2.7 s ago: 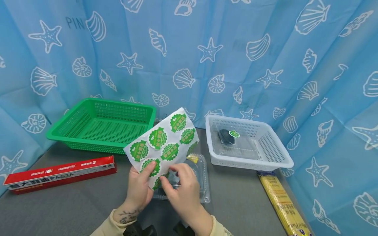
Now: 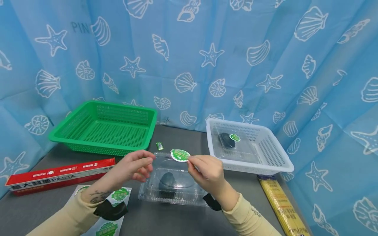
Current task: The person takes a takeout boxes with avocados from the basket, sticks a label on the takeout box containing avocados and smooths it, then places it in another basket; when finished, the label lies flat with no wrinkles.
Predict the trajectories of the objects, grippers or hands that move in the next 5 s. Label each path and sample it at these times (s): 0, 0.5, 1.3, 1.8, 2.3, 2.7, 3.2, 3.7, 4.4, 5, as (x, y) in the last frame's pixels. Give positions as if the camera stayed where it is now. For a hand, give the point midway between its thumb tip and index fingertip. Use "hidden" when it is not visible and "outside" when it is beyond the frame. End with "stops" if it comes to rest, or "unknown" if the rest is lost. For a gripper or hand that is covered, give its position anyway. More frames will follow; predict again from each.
round green label sticker: (180, 155) (175, 152) (178, 167) (177, 170) (177, 171) (177, 170) (177, 170) (180, 171) (183, 174) (183, 174)
left hand: (156, 160) (176, 148) (176, 165) (177, 168) (177, 184) (155, 171) (148, 181) (156, 172) (136, 157) (137, 146)
right hand: (192, 161) (188, 150) (189, 167) (185, 169) (186, 179) (203, 174) (213, 177) (209, 188) (228, 188) (224, 176)

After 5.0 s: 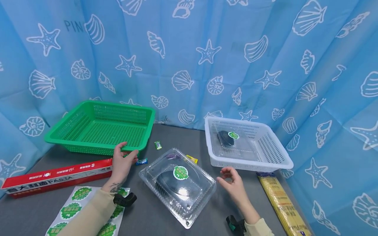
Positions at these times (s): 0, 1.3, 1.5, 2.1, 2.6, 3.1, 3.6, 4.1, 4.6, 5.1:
clear takeout box with avocado: (178, 185) (178, 187) (180, 186) (221, 152) (267, 136) (280, 142) (274, 141) (271, 141) (268, 143) (267, 145)
round green label sticker: (181, 173) (179, 174) (182, 173) (224, 140) (272, 125) (285, 131) (279, 132) (276, 131) (272, 134) (271, 136)
right hand: (223, 174) (202, 180) (207, 179) (249, 152) (297, 138) (311, 142) (303, 138) (293, 137) (288, 139) (285, 141)

